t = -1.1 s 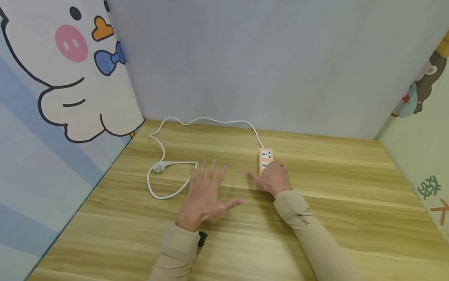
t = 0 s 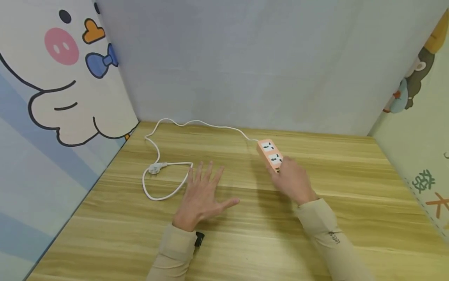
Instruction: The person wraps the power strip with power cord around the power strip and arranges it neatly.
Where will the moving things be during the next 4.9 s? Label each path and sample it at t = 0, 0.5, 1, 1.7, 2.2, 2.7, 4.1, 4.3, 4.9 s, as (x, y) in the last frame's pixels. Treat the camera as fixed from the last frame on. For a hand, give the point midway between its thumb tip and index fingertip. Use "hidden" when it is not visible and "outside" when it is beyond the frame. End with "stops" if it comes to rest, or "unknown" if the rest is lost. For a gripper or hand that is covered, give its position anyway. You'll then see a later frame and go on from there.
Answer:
pink power strip with white cord: (273, 157) (284, 152) (292, 156) (296, 169) (302, 171) (309, 173) (278, 208) (277, 208) (273, 210)
right hand: (270, 165) (281, 160) (289, 162) (292, 171) (297, 173) (301, 175) (272, 206) (272, 207) (269, 212)

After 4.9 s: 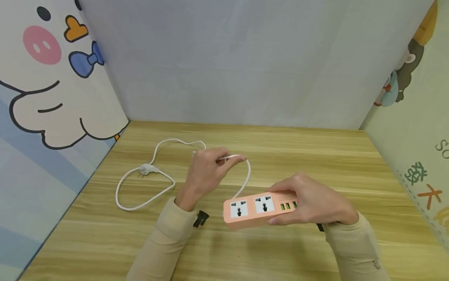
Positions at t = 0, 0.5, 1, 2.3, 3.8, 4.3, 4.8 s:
pink power strip with white cord: (265, 208) (262, 202) (263, 200) (268, 188) (278, 162) (280, 162) (282, 163)
left hand: (233, 163) (239, 166) (242, 169) (252, 181) (258, 190) stops
right hand: (261, 210) (257, 205) (258, 203) (263, 193) (272, 164) stops

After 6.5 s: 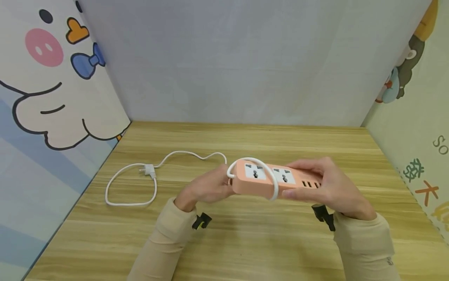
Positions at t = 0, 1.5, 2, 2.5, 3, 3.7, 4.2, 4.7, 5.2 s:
pink power strip with white cord: (282, 180) (278, 198) (276, 202) (274, 206) (271, 201) (274, 196) (276, 190) (280, 186) (282, 180)
left hand: (249, 180) (240, 171) (235, 170) (233, 170) (233, 168) (238, 174) (240, 177) (246, 182) (246, 186)
right hand: (275, 180) (271, 197) (271, 203) (270, 206) (267, 202) (270, 198) (271, 194) (277, 191) (277, 184)

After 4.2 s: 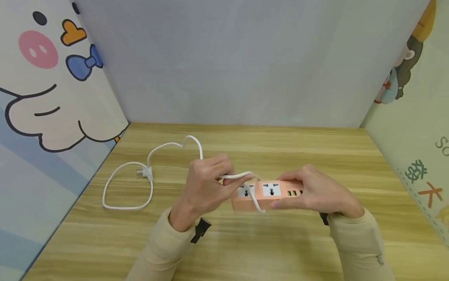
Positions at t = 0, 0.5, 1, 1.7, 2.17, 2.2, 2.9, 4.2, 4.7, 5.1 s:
pink power strip with white cord: (272, 194) (276, 189) (278, 182) (284, 175) (289, 172) (289, 172) (286, 175) (285, 182) (282, 185) (279, 190)
left hand: (234, 180) (239, 185) (238, 189) (240, 195) (246, 198) (246, 198) (236, 199) (231, 190) (229, 183) (229, 179)
right hand: (267, 197) (273, 194) (274, 186) (279, 177) (282, 174) (282, 174) (280, 177) (280, 181) (276, 185) (271, 190)

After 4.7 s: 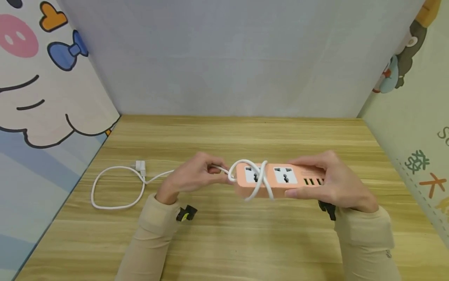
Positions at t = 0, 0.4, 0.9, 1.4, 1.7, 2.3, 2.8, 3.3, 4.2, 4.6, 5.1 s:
pink power strip with white cord: (284, 180) (281, 185) (280, 189) (277, 194) (276, 196) (275, 196) (274, 198) (274, 200) (272, 200) (272, 200) (268, 201)
left hand: (230, 178) (229, 174) (226, 170) (224, 168) (219, 167) (221, 165) (219, 166) (218, 166) (220, 165) (224, 164) (225, 166)
right hand: (279, 180) (275, 184) (273, 188) (270, 193) (269, 194) (269, 197) (267, 200) (267, 200) (266, 202) (265, 202) (263, 204)

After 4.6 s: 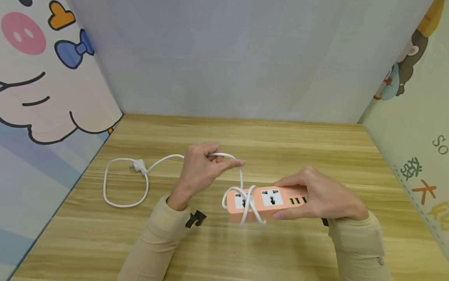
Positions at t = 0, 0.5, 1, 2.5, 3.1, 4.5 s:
pink power strip with white cord: (272, 202) (269, 203) (266, 200) (270, 180) (272, 174) (281, 156)
left hand: (226, 165) (227, 167) (228, 168) (245, 182) (250, 183) (248, 174)
right hand: (265, 204) (263, 205) (261, 203) (266, 186) (267, 179) (278, 159)

